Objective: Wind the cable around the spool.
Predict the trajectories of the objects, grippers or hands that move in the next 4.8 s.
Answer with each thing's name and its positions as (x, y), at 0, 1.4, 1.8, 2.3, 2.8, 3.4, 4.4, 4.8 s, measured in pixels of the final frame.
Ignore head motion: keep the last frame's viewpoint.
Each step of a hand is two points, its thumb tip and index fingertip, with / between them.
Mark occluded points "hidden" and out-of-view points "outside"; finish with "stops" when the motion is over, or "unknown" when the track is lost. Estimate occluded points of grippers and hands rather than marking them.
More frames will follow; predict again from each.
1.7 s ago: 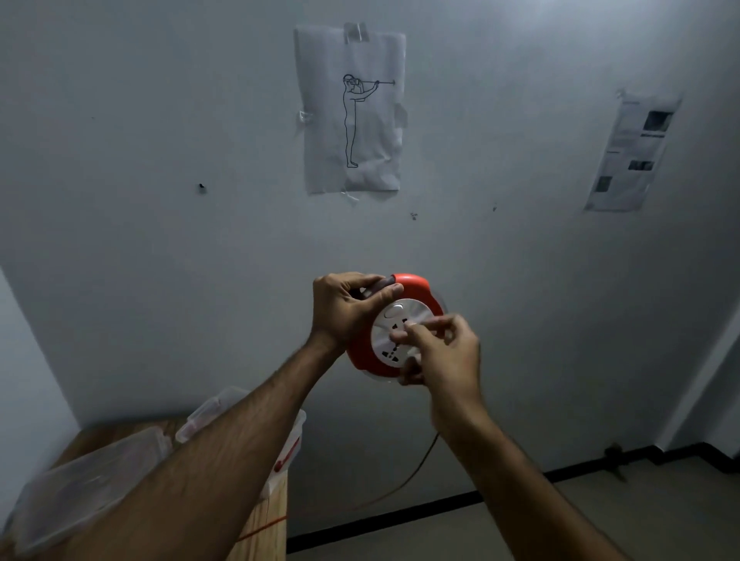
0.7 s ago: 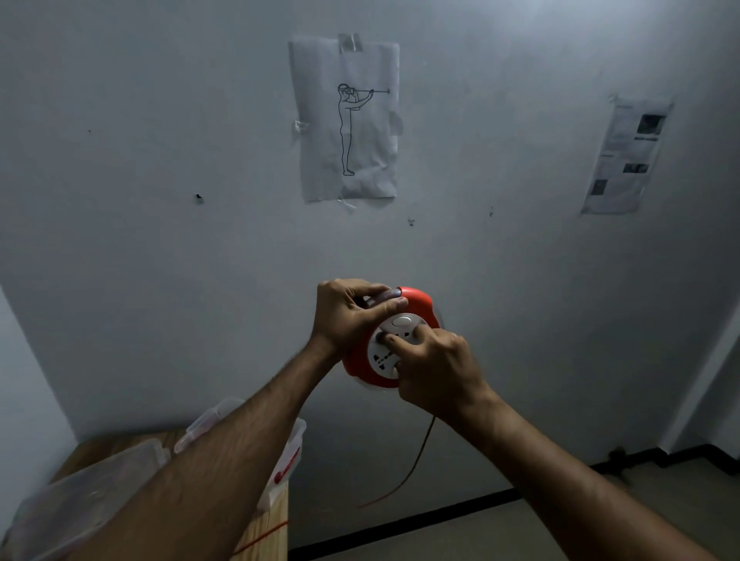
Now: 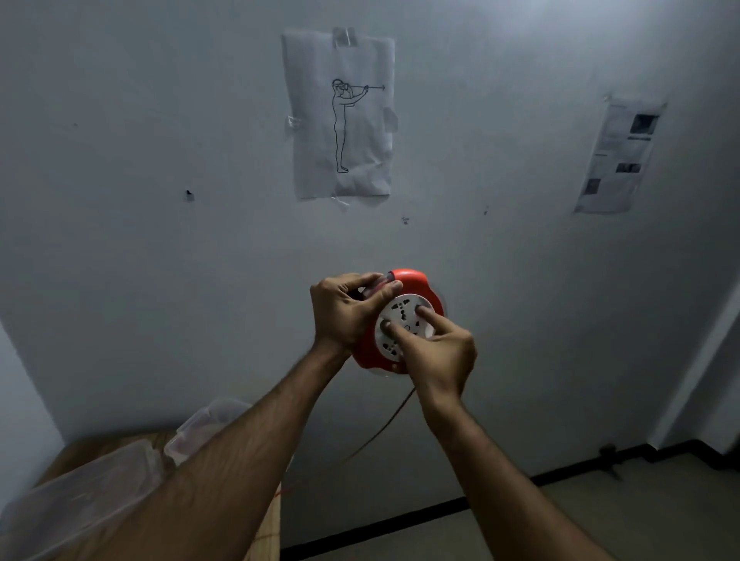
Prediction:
right hand: (385, 323)/(421, 305) (404, 356)/(387, 321) (382, 334)/(410, 299) (402, 313)/(394, 335) (409, 344)/(406, 322) (414, 358)/(396, 331) (411, 322)/(413, 328) (430, 360)/(394, 318)

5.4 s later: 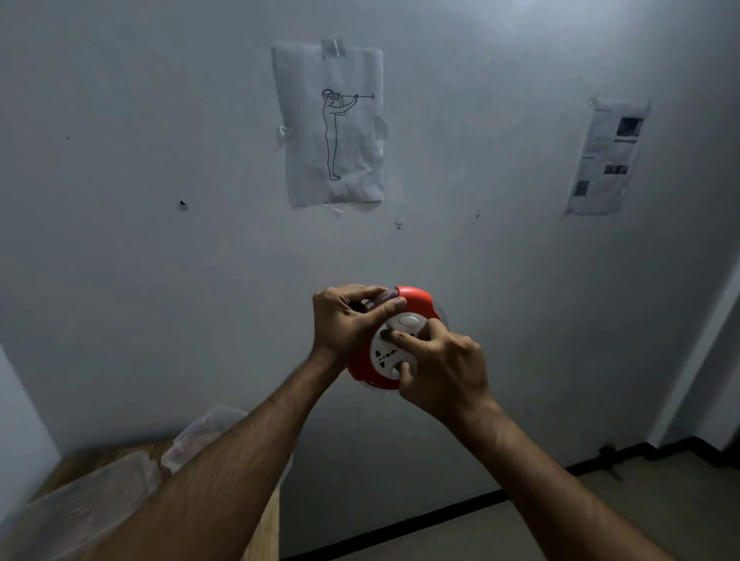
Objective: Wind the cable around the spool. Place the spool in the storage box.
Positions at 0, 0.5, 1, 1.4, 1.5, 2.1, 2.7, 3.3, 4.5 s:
red and white extension cord reel: (397, 339) (392, 329) (352, 362) (253, 443) (218, 472) outside outside outside outside
left hand: (398, 298)/(384, 288) (369, 288)/(358, 284) (313, 329)/(305, 322) (192, 423)/(182, 412) (145, 457)/(141, 441) outside outside outside (186, 439)/(197, 434)
right hand: (406, 366)/(392, 329) (443, 326)/(458, 302) (383, 352)/(389, 330) (269, 428)/(274, 408) (231, 457)/(237, 435) outside outside outside (261, 464)/(280, 448)

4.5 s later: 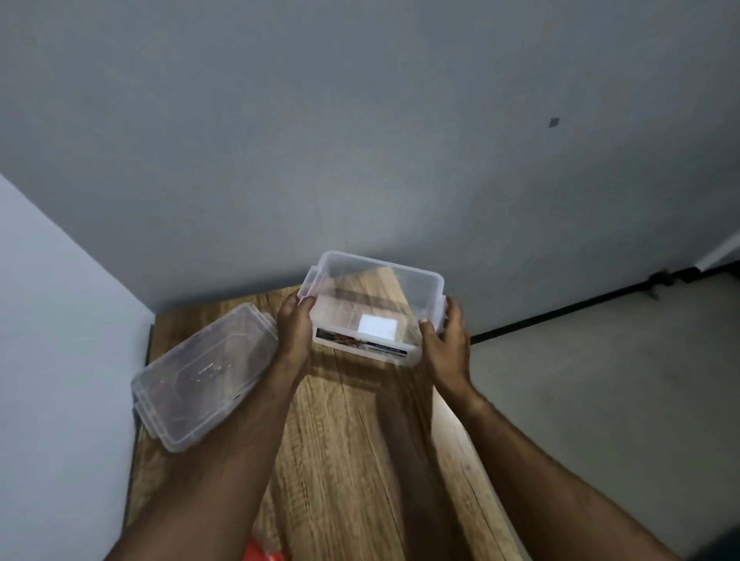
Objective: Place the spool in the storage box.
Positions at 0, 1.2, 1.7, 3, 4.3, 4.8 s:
red and white extension cord reel: (259, 553) (259, 553) (259, 553) outside (347, 419) (397, 432)
clear plastic storage box with red latches: (372, 309) (393, 421) (394, 443) (402, 450) stops
left hand: (316, 293)/(321, 286) (338, 481)/(326, 454) (349, 528)/(330, 498) outside (304, 471)/(255, 436) (382, 464)/(348, 420)
right hand: (424, 319)/(438, 300) (476, 421)/(472, 402) (473, 436)/(471, 407) outside/(221, 556) (370, 456)/(386, 382) (435, 443)/(433, 400)

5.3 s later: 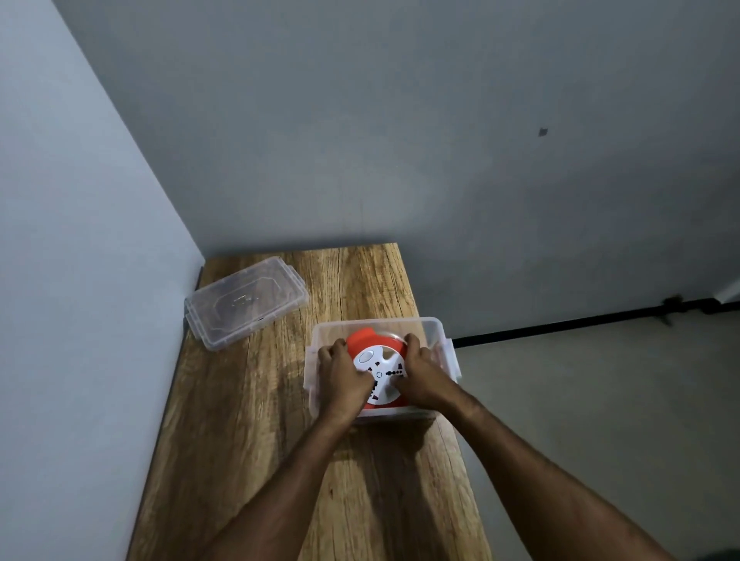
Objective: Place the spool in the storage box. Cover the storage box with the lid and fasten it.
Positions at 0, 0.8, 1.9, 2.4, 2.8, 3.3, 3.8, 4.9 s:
red and white extension cord reel: (378, 370) (266, 359) stops
clear plastic lid: (246, 303) (246, 303) (242, 299) (254, 289) (322, 302) (381, 360) (380, 364) (318, 352)
left hand: (365, 374)/(345, 345) (316, 341)/(291, 311) (212, 320)/(195, 316) (206, 300)/(194, 293) (264, 308)/(257, 298) (315, 364)/(306, 341) (315, 370)/(310, 352) (317, 367)/(294, 322)
right hand: (393, 378)/(407, 337) (390, 339)/(397, 306) (284, 283)/(291, 278) (308, 269)/(312, 270) (384, 289)/(387, 297) (450, 345)/(456, 354) (446, 352)/(445, 357) (316, 360)/(339, 320)

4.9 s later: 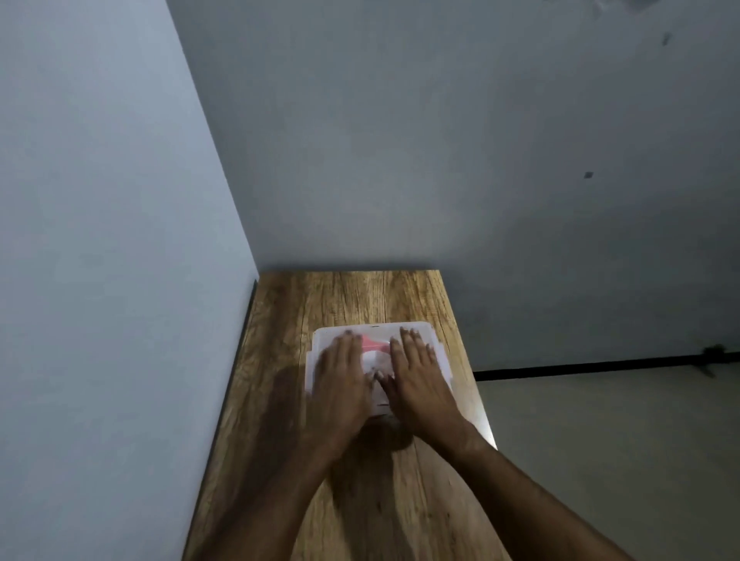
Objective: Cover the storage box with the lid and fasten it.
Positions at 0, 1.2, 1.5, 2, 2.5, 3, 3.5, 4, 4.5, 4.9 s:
left hand: (373, 381)/(354, 337) (380, 387)/(370, 354) (380, 388)/(369, 353) (380, 386)/(364, 352) (358, 368)/(340, 338) (330, 374)/(322, 375) (331, 370)/(312, 359) (330, 365)/(313, 348) (344, 370)/(326, 366) (345, 368)/(328, 360)
right hand: (379, 373)/(396, 338) (430, 359)/(430, 366) (434, 359)/(445, 357) (435, 361)/(442, 365) (386, 368)/(402, 351) (386, 370)/(401, 349) (386, 372)/(401, 350) (385, 370)/(400, 343) (421, 370)/(433, 353) (418, 367)/(427, 353)

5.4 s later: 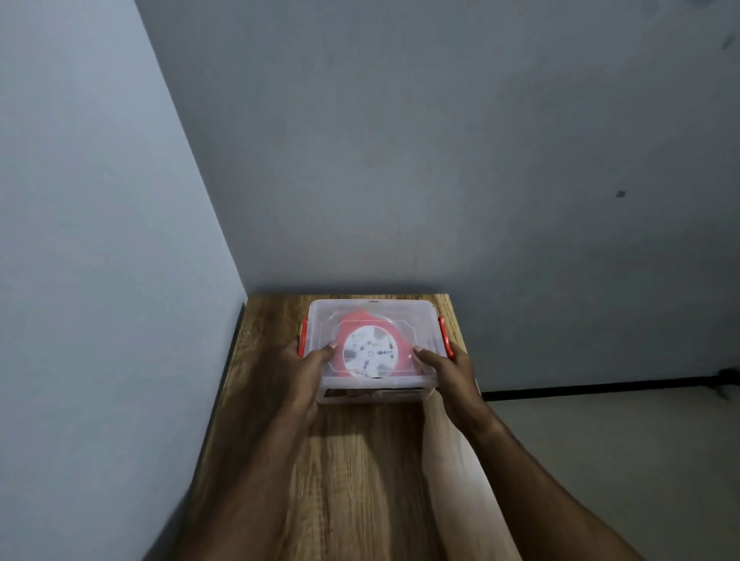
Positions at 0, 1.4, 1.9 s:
red and white extension cord reel: (371, 348) (367, 312) (368, 311)
clear plastic storage box with red latches: (375, 355) (372, 319) (372, 315)
clear plastic lid: (375, 342) (372, 308) (372, 306)
left hand: (339, 343)/(320, 340) (334, 311)/(320, 312) (351, 344)/(347, 310)
right hand: (415, 349)/(425, 333) (405, 313)/(417, 305) (387, 346)/(385, 301)

